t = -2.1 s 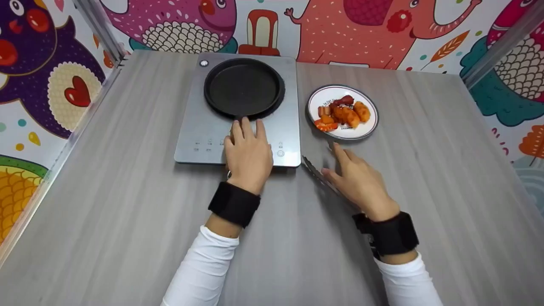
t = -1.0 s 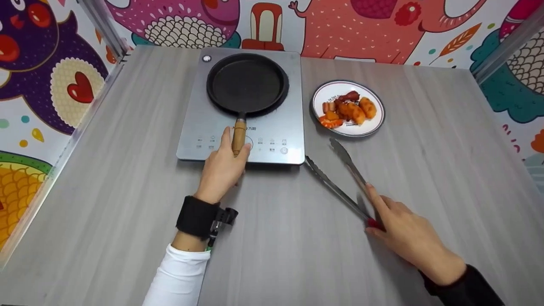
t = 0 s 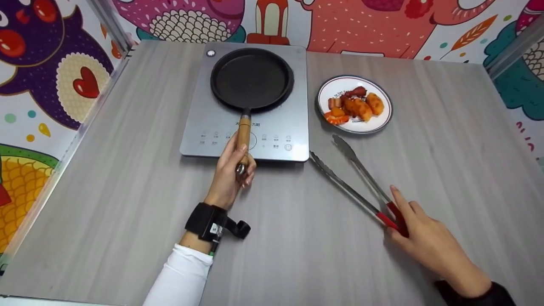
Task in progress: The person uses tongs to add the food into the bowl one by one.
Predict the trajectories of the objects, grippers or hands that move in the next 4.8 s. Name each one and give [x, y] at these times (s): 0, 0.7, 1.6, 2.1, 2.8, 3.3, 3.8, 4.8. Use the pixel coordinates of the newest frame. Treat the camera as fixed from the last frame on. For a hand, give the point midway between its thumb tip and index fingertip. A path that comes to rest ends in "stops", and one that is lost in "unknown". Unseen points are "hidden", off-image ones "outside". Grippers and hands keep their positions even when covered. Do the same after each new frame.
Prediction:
metal tongs with red handles: [360, 189] [358, 189] [359, 187] [368, 176] [379, 160] [384, 136] [387, 127] [396, 133]
right hand: [392, 214] [396, 216] [405, 216] [409, 204] [417, 190] [414, 169] [416, 157] [417, 159]

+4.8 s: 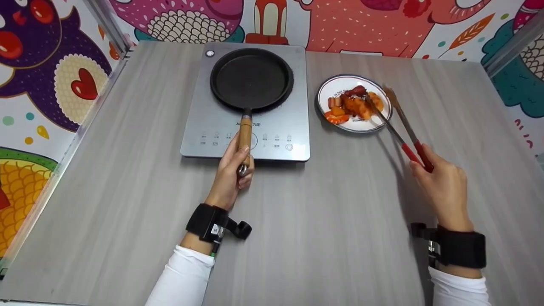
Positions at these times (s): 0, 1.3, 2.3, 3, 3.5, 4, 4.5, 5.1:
metal tongs with red handles: [400, 131] [400, 133] [401, 131] [402, 131] [405, 127] [411, 112] [394, 97] [373, 92]
orange glazed chicken wing: [376, 102] [376, 102] [378, 109] [380, 108] [382, 101] [389, 84] [371, 71] [349, 65]
right hand: [418, 157] [417, 159] [414, 158] [415, 158] [418, 155] [423, 141] [406, 125] [387, 118]

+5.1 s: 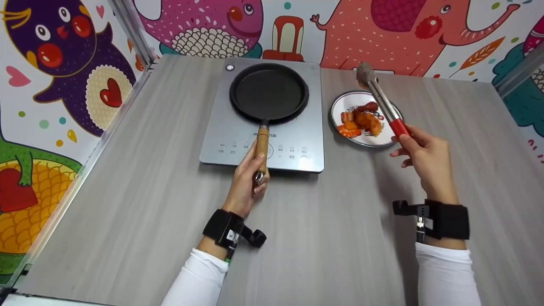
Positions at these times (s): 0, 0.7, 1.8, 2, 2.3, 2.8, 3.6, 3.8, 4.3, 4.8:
metal tongs with red handles: [387, 108] [342, 100] [277, 99] [272, 102] [268, 105] [268, 106] [275, 105] [274, 105] [285, 102] [304, 101]
orange glazed chicken wing: [364, 82] [320, 74] [255, 79] [250, 82] [246, 86] [246, 86] [248, 85] stops
right hand: [400, 133] [358, 124] [292, 124] [286, 126] [282, 128] [283, 129] [288, 126] [290, 127] [303, 125] [323, 128]

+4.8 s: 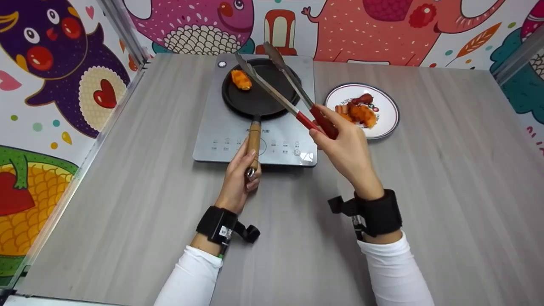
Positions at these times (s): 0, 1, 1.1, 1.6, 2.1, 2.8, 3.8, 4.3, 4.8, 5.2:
metal tongs with red handles: [293, 95] [351, 119] [358, 121] [370, 125] [378, 127] [375, 138] [370, 150] [374, 152] [381, 152] [383, 151]
orange striped shrimp: [342, 125] [342, 125] [342, 125] [342, 125] [342, 125] [342, 125] [342, 125] [342, 125] [352, 124] [354, 123]
right hand: [313, 121] [374, 149] [378, 151] [390, 154] [396, 156] [395, 165] [391, 177] [397, 181] [399, 180] [401, 179]

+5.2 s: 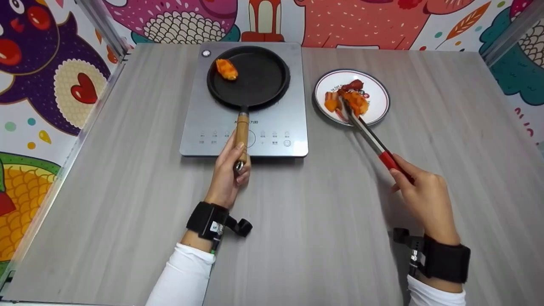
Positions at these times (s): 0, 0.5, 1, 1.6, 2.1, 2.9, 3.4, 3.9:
metal tongs with red handles: [373, 139] [376, 135] [377, 131] [375, 128] [364, 129] [354, 105] [320, 96] [304, 99]
orange striped shrimp: [343, 110] [346, 106] [348, 101] [346, 99] [338, 99] [321, 78] [287, 73] [274, 78]
right hand: [392, 166] [394, 164] [394, 160] [391, 157] [386, 159] [376, 136] [343, 125] [327, 126]

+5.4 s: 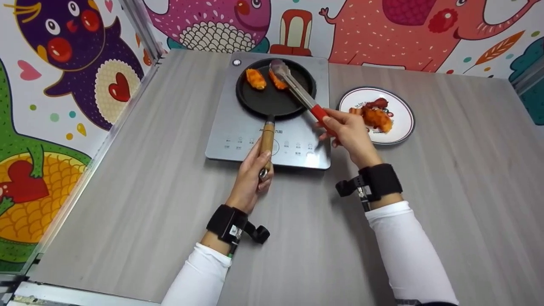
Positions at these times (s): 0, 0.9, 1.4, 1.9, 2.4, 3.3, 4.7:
metal tongs with red handles: [304, 97] [297, 91] [293, 90] [290, 90] [288, 92] [291, 89] [314, 108]
right hand: [323, 117] [314, 111] [313, 111] [311, 112] [308, 112] [307, 109] [336, 136]

